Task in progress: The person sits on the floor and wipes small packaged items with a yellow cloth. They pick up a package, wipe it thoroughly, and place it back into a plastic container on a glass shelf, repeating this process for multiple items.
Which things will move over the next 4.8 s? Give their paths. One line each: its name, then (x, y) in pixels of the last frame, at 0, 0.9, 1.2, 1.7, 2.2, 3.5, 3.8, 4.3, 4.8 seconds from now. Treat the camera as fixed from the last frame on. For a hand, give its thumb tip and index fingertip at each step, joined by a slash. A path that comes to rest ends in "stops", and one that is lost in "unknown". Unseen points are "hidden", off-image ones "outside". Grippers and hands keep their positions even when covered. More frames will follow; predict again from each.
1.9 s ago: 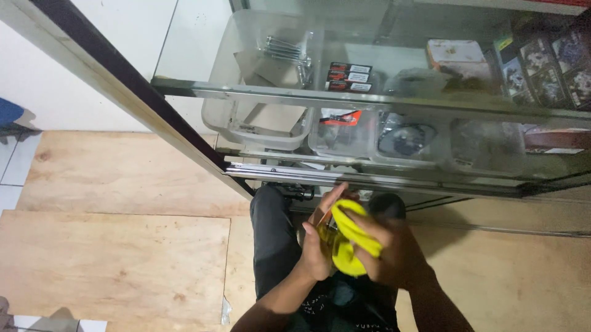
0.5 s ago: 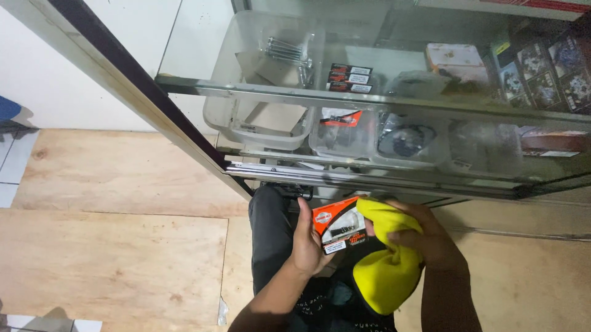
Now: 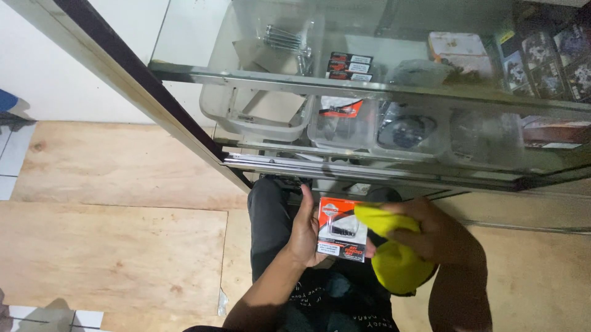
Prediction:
yellow cloth: (397, 249) (414, 244) (387, 251) (389, 251) (394, 235) (364, 260) (366, 256) (367, 263) (380, 260)
orange-white package with small metal part: (342, 229) (346, 228) (346, 227) (347, 228) (346, 230) (339, 215) (346, 213) (341, 210) (335, 207)
left hand: (301, 188)/(361, 204) (322, 189)/(372, 215) (323, 193)/(355, 212) (325, 192)/(365, 208) (326, 191)/(368, 212) (332, 204)/(350, 202) (341, 203)/(360, 198) (332, 198)/(341, 212) (322, 190)/(340, 192)
right hand: (399, 237)/(386, 217) (418, 236)/(400, 218) (385, 262)/(367, 239) (395, 261)/(365, 235) (390, 246)/(374, 216) (371, 242)/(362, 238) (371, 243)/(368, 248) (367, 253)/(361, 250) (378, 251)/(364, 218)

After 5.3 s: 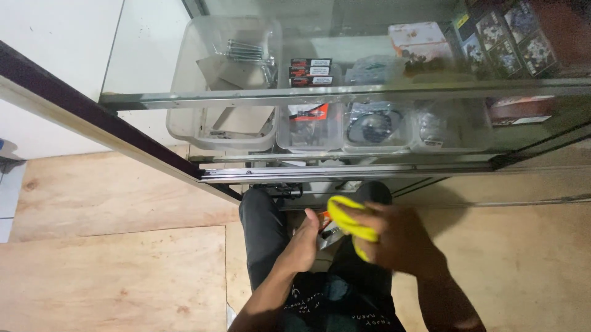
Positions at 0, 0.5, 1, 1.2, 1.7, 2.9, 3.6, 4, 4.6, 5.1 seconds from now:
yellow cloth: (352, 222) (353, 227) (349, 235) (379, 223) (365, 222) (350, 238) (350, 240) (359, 213) (355, 226) (366, 236)
orange-white package with small metal part: (329, 229) (330, 222) (328, 235) (329, 227) (334, 227) (332, 228) (329, 230) (331, 227) (333, 239) (342, 229)
left hand: (310, 217)/(325, 220) (314, 218)/(328, 228) (320, 222)/(342, 228) (304, 218)/(345, 215) (309, 215)/(346, 217) (338, 248)/(350, 199) (338, 252)/(350, 199) (334, 246)/(348, 200) (341, 257)/(355, 222) (358, 275)/(357, 201)
right hand: (362, 240)/(344, 210) (359, 246)/(339, 204) (353, 249)/(337, 217) (381, 227)/(363, 197) (367, 216)/(360, 210) (356, 256)/(330, 228) (357, 261)/(335, 225) (363, 229)/(345, 197) (362, 241)/(341, 215) (365, 217)/(359, 203)

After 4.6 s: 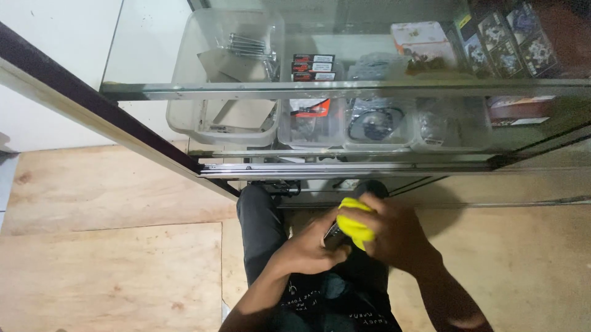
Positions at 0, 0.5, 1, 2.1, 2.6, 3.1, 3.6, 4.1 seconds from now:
yellow cloth: (356, 222) (365, 232) (370, 221) (355, 241) (382, 211) (349, 256) (363, 211) (364, 212)
orange-white package with small metal part: (333, 234) (343, 224) (332, 222) (336, 224) (340, 230) (341, 222) (335, 229) (328, 232)
left hand: (341, 252)/(356, 218) (359, 270)/(358, 196) (357, 251)/(351, 205) (356, 278)/(350, 200) (358, 285)/(353, 206) (352, 273)/(353, 208) (353, 284)/(352, 208) (287, 194)/(357, 218)
right hand: (362, 237)/(342, 211) (365, 213)/(359, 199) (379, 201)/(373, 178) (344, 263)/(337, 236) (381, 219)/(375, 193) (346, 283)/(328, 250) (369, 228)/(356, 203) (367, 228)/(346, 212)

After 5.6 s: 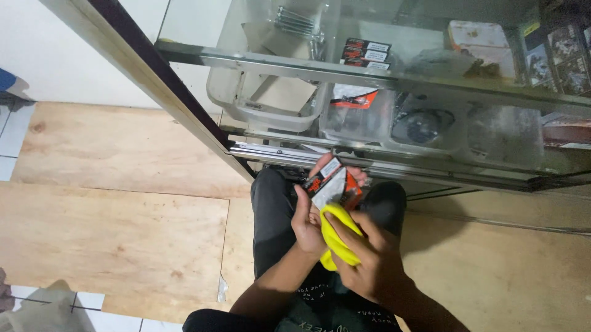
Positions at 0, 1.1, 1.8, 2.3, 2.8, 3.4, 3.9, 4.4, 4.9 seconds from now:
yellow cloth: (339, 237) (331, 252) (330, 249) (330, 250) (358, 243) (347, 242) (385, 215) (358, 238) (375, 226)
orange-white package with small metal part: (331, 185) (318, 187) (322, 191) (322, 191) (320, 190) (324, 188) (327, 192) (325, 190) (348, 202)
left hand: (296, 185)/(330, 155) (279, 193)/(315, 158) (285, 195)/(319, 161) (283, 196)/(317, 160) (280, 181)/(313, 152) (287, 180)/(321, 153) (290, 179)/(327, 154) (291, 172)/(331, 156) (361, 221)/(361, 178)
right hand: (334, 251)/(328, 217) (334, 260)/(317, 221) (333, 262)/(319, 219) (336, 262)/(321, 219) (366, 247)/(357, 214) (350, 257)/(334, 215) (389, 217)/(387, 187) (355, 246)/(343, 211) (382, 220)/(384, 203)

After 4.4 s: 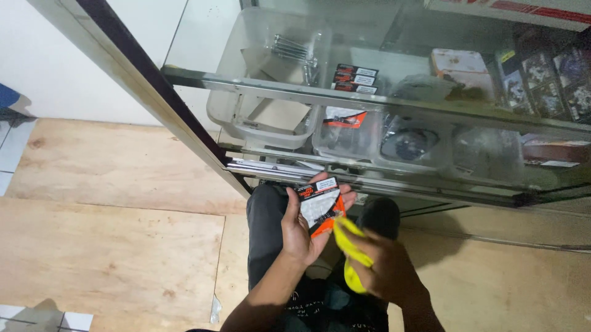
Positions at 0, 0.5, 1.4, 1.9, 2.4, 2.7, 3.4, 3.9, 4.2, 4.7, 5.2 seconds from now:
yellow cloth: (353, 254) (370, 242) (388, 237) (387, 246) (385, 248) (385, 248) (382, 250) (381, 249) (381, 249) (377, 252) (376, 251)
orange-white package with small metal part: (320, 206) (343, 218) (350, 169) (354, 115) (361, 120) (359, 119) (354, 118) (356, 120) (345, 119) stops
orange-black package with black part: (279, 113) (279, 113) (279, 113) (279, 113) (279, 113) (279, 113) (279, 113) (279, 113) (276, 113) (273, 112) (264, 108)
left hand: (288, 189)/(326, 173) (355, 237)/(355, 194) (339, 174)/(354, 159) (328, 127)/(355, 107) (339, 133)/(370, 113) (337, 133)/(365, 110) (337, 116)/(357, 96) (342, 129)/(366, 94) (319, 100)/(327, 76) (282, 117)/(259, 108) (269, 84)/(266, 70)
right hand: (351, 262)/(338, 227) (377, 236)/(379, 219) (389, 238)/(394, 226) (389, 242)/(392, 240) (385, 247)/(388, 240) (385, 247)/(403, 231) (382, 245)/(387, 244) (382, 245)/(387, 241) (384, 247)/(390, 229) (380, 248)/(383, 237) (380, 248)/(383, 238)

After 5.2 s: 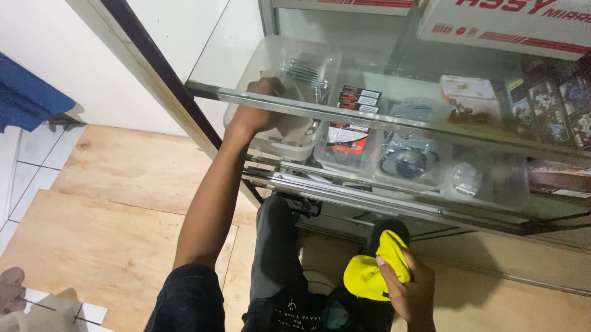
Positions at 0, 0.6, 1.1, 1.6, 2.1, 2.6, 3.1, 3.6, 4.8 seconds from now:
yellow cloth: (377, 267) (375, 267) (373, 267) (373, 267) (374, 269) (373, 269) (370, 268) (365, 262) (342, 262)
orange package with round black cap: (285, 85) (285, 85) (285, 85) (276, 81) (277, 79) (275, 81) (277, 97) (305, 192) (315, 244)
left hand: (283, 104)/(281, 92) (267, 125)/(278, 124) (274, 107)/(275, 104) (304, 95)/(299, 86) (304, 90)/(290, 61) (304, 99)/(291, 82) (306, 115)/(289, 93) (272, 210)/(309, 186) (295, 220)/(323, 234)
right hand: (381, 264)/(385, 256) (379, 263)/(385, 253) (376, 263)/(383, 254) (376, 262)/(382, 252) (377, 264)/(381, 258) (376, 263)/(380, 255) (371, 263)/(375, 257) (371, 263)/(374, 246) (347, 251)/(350, 229)

